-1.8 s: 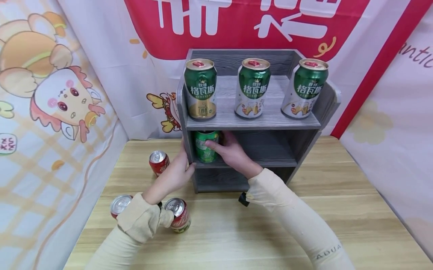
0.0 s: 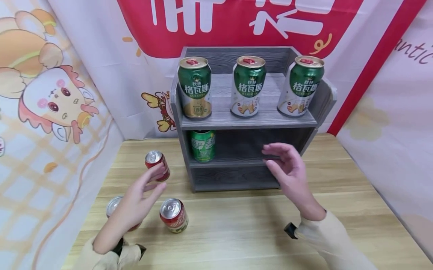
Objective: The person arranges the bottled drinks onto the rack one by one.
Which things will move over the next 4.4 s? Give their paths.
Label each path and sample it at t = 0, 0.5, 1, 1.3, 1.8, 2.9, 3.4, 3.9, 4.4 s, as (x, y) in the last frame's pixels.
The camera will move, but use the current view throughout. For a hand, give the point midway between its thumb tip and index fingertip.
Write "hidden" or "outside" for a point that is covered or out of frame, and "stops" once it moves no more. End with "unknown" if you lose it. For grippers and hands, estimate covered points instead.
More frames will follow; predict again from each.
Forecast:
left hand: (163, 174) (155, 189) (165, 202) (168, 204) (173, 207) stops
right hand: (264, 154) (306, 149) (307, 148) (294, 147) (285, 147) stops

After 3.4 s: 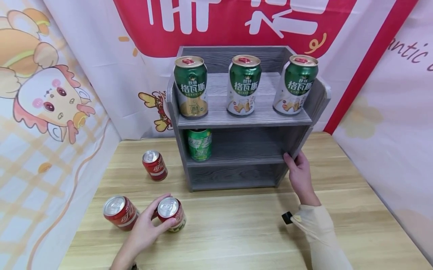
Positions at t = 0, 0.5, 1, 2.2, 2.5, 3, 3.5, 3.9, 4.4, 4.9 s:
red cola can with yellow-patterned base: (172, 214) (172, 214) (172, 214) (182, 204) (189, 200) (194, 200) (201, 200) (212, 195) (223, 190) (234, 186)
left hand: (171, 206) (171, 207) (172, 208) (181, 196) (186, 193) (191, 192) (198, 191) (211, 188) (222, 183) (234, 179)

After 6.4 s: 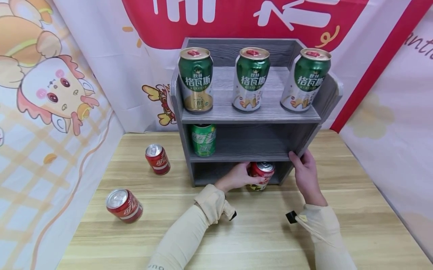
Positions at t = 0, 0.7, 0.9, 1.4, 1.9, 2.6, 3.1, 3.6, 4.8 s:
red cola can with yellow-patterned base: (260, 175) (264, 174) (265, 172) stops
left hand: (259, 171) (262, 169) (260, 166) (262, 163) (266, 163) (267, 163) (266, 161) (252, 159) (234, 168)

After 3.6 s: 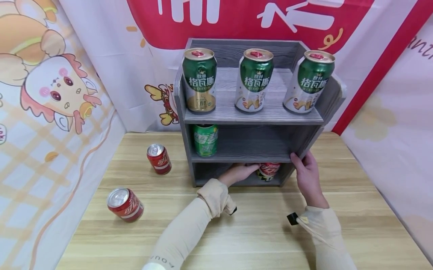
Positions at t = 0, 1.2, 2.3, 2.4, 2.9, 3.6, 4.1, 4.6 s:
left hand: (253, 160) (236, 169) (222, 190) (218, 190) (193, 189) (150, 190) (119, 193) (124, 199)

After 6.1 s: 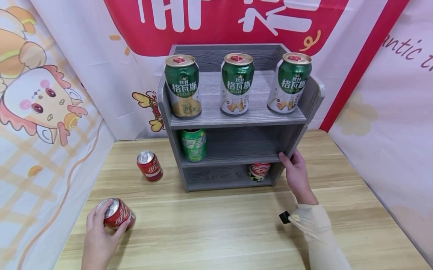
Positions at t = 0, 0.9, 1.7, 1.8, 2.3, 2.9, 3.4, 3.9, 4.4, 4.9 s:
red Coca-Cola can: (118, 214) (116, 214) (120, 213) (121, 212) (130, 210) (146, 203) (158, 201) (172, 200) (186, 200) (196, 199)
left hand: (118, 211) (112, 212) (116, 209) (117, 209) (127, 206) (143, 198) (156, 196) (169, 194) (182, 196) (192, 196)

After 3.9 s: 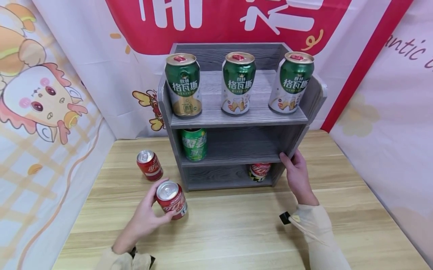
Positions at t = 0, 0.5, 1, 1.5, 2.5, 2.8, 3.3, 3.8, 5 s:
red Coca-Cola can: (172, 200) (186, 200) (196, 199) (205, 193) (213, 186) (217, 184) (219, 180) (224, 175) (231, 173)
left hand: (169, 194) (181, 196) (192, 196) (201, 190) (209, 182) (212, 178) (215, 175) (220, 172) (229, 167)

